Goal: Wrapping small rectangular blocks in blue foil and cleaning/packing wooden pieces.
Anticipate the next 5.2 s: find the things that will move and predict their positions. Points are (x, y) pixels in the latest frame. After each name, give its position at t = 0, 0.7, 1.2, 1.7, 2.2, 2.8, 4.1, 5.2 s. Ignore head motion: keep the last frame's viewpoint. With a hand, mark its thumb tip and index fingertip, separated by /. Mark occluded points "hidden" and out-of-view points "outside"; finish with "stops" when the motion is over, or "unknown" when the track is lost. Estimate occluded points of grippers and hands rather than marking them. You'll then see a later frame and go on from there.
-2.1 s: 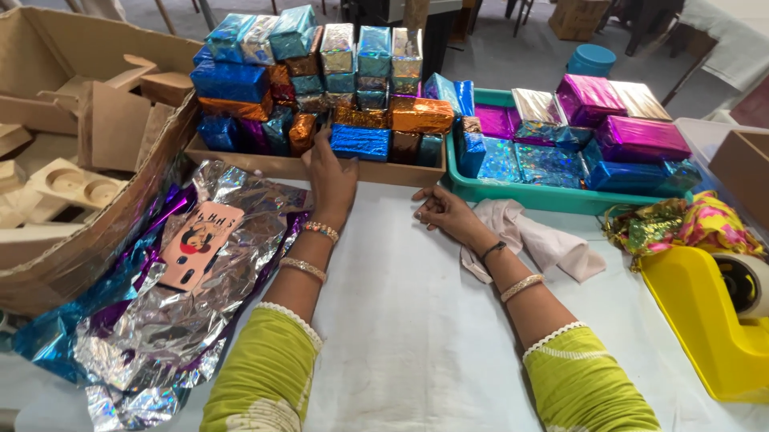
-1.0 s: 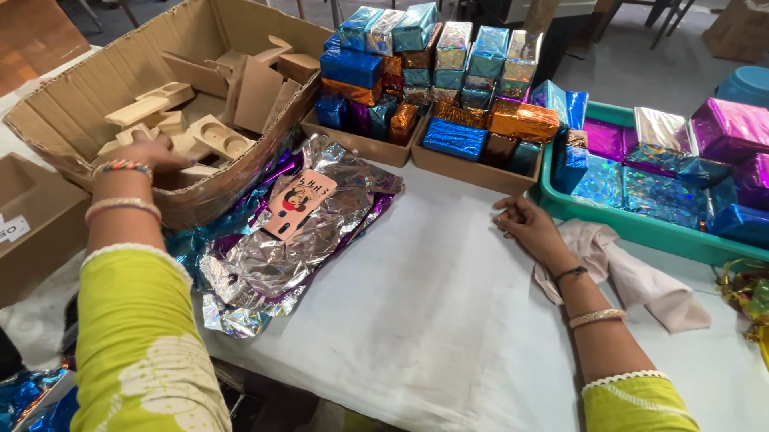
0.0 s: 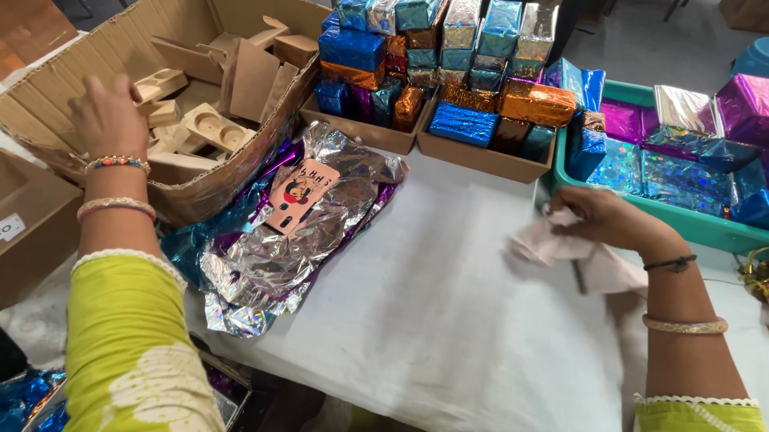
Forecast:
pale pink cloth: (577, 252) (524, 184) (518, 220) (502, 212) (524, 218) (509, 210) (506, 184) (553, 219)
wooden two-hole box with swivel lid: (126, 108) (470, 193) (467, 186) (464, 182) (464, 192) (459, 201) (475, 206) (503, 199)
left hand: (138, 111)/(136, 102) (441, 135)/(447, 113) (455, 188)/(470, 183) (452, 190)/(469, 180) (449, 189)/(455, 184) (445, 187)/(450, 185) (444, 180)/(452, 183) (464, 190)/(470, 186)
right hand: (557, 237)/(554, 215) (521, 168)/(540, 149) (466, 217)/(463, 188) (464, 217)/(462, 192) (469, 224)/(470, 204) (480, 206)/(484, 192) (491, 193)/(515, 173) (534, 175)/(531, 175)

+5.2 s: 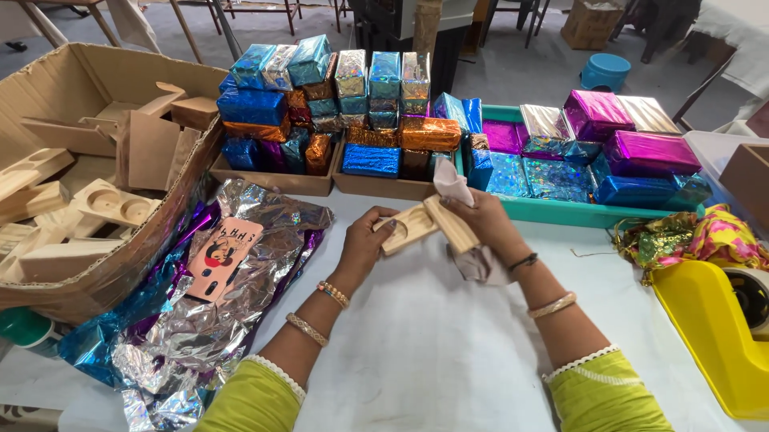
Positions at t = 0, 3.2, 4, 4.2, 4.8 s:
pale pink cloth: (471, 234) (536, 257) (536, 257) (536, 257) (515, 227)
small round wooden cup: hidden hidden (460, 241) (470, 263) (474, 263)
left hand: (391, 222)/(397, 218) (399, 229)/(392, 241) (438, 255)/(432, 236) (437, 258)/(432, 233) (445, 263)/(436, 231)
right hand: (448, 197)/(447, 197) outside (450, 255)/(449, 242) (471, 260)/(463, 244) (491, 223)/(493, 203)

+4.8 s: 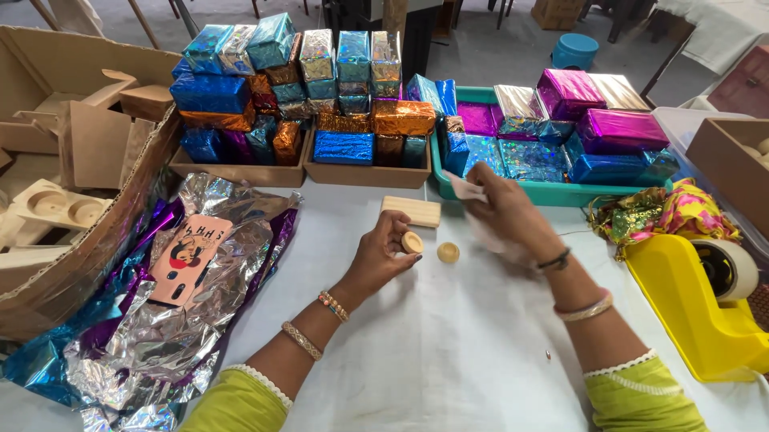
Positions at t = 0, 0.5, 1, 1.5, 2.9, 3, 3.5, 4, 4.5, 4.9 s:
pale pink cloth: (487, 216) (482, 248) (482, 244) (493, 259) (412, 237) (405, 242) (407, 254) (427, 264) (463, 267) (441, 260)
small round wooden cup: (411, 242) (384, 234) (382, 234) (390, 220) hidden hidden hidden hidden hidden hidden
left hand: (419, 255)/(408, 223) (402, 239)/(382, 206) (403, 243)/(387, 208) (399, 231)/(385, 208) (403, 231)/(415, 229) (397, 229)/(407, 227) (398, 240)/(387, 215) (409, 244)/(409, 224) (422, 278)/(420, 269) (417, 245)/(417, 241)
right hand: (464, 212)/(465, 192) (403, 241)/(395, 225) (419, 245)/(397, 227) (467, 218)/(469, 199) (418, 226)/(415, 219) (411, 238)/(410, 220) (421, 254)/(406, 229) (418, 257)/(413, 225) (445, 263)/(436, 232) (423, 263)/(424, 231)

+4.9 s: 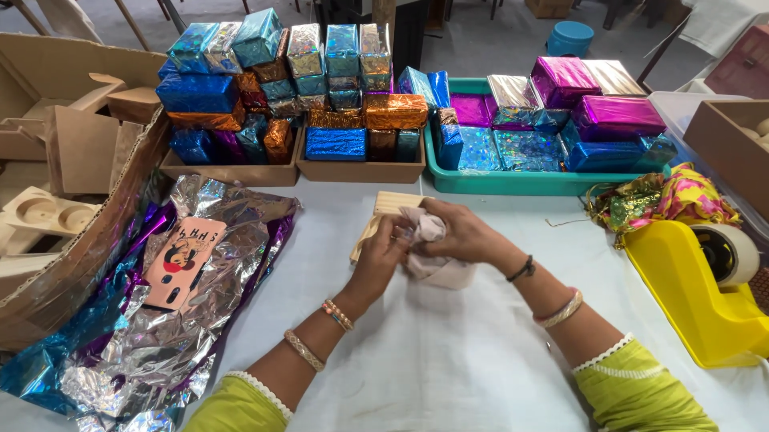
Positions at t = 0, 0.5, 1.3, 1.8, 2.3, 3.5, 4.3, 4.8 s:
pale pink cloth: (435, 252) (417, 264) (413, 260) (405, 241) (402, 251) (416, 276) (436, 239) (461, 248)
small round wooden cup: hidden hidden hidden hidden hidden hidden (405, 237) (418, 270)
left hand: (411, 238)/(411, 233) (404, 228)/(409, 218) (404, 232)/(411, 212) (376, 213)/(395, 205) (358, 210)/(396, 199) (410, 242)/(431, 241) (412, 235)/(422, 228) (426, 281)/(424, 262)
right hand: (417, 255)/(417, 223) (406, 258)/(392, 219) (406, 252)/(401, 218) (405, 243)/(407, 201) (403, 258)/(389, 228) (412, 242)/(415, 225) (431, 200)/(441, 183) (459, 207)/(465, 187)

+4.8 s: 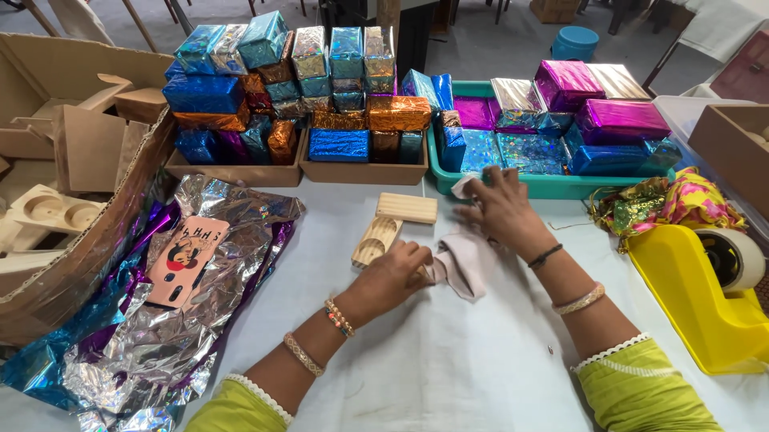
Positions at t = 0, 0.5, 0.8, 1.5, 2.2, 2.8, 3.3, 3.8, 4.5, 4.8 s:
pale pink cloth: (463, 250) (453, 234) (427, 238) (427, 222) (417, 218) (410, 230) (409, 227) (456, 245) (501, 209) (473, 207)
wooden two-hole box with swivel lid: (389, 227) (395, 223) (391, 221) (403, 198) (403, 194) (415, 198) (413, 202) (417, 215) (426, 208) (427, 218)
left hand: (428, 282)/(426, 263) (389, 250)/(366, 230) (398, 248)/(383, 221) (393, 239)/(384, 202) (397, 239)/(387, 203) (401, 246)/(395, 207) (402, 240)/(392, 205) (415, 248)/(405, 211) (407, 239)/(399, 216) (394, 225)/(403, 235)
right hand: (461, 209)/(467, 189) (459, 190)/(455, 177) (401, 243)/(391, 210) (434, 223)/(407, 202) (422, 241)/(409, 212) (417, 247)/(397, 229) (425, 244)/(391, 223) (441, 196)/(446, 185) (512, 157)/(512, 150) (463, 192)/(453, 165)

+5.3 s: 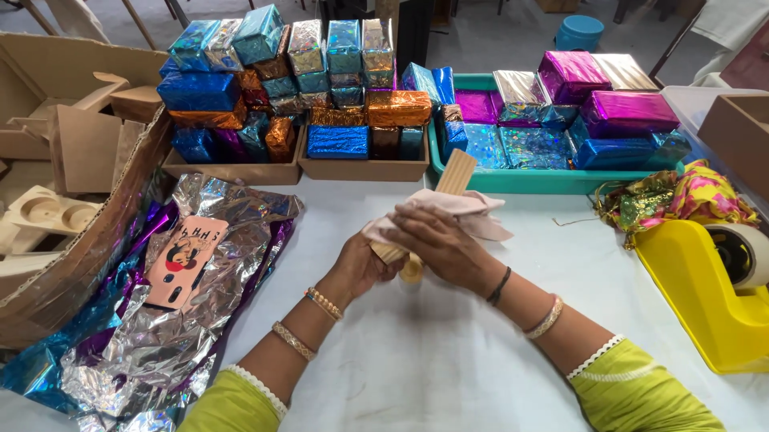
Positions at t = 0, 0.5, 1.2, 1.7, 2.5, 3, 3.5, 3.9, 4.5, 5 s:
pale pink cloth: (451, 216) (478, 212) (493, 223) (485, 224) stops
wooden two-hole box with swivel lid: (423, 214) (414, 215) (400, 222) (400, 226) (398, 227) (397, 227) (398, 223) (402, 222) stops
small round wooden cup: (414, 254) (414, 254) (414, 254) (413, 252) (404, 227) stops
small round wooden cup: (411, 271) (411, 271) (411, 271) (411, 271) (411, 271) (411, 271) (392, 259) (379, 242) stops
left hand: (382, 221)/(402, 236) (380, 218)/(394, 236) (386, 246)/(372, 224) (376, 263)/(365, 229) (373, 264)/(369, 231) (374, 263)/(368, 228) (376, 261)/(371, 226) (383, 260)/(376, 227) stops
right hand: (411, 248)/(387, 226) (449, 218)/(436, 189) (500, 185)/(510, 181) (421, 254)/(422, 241) (407, 249)/(409, 233) (410, 241)/(400, 232) (395, 276)/(393, 253) (393, 256)/(380, 243) (399, 256)/(382, 247) (443, 232)/(449, 226)

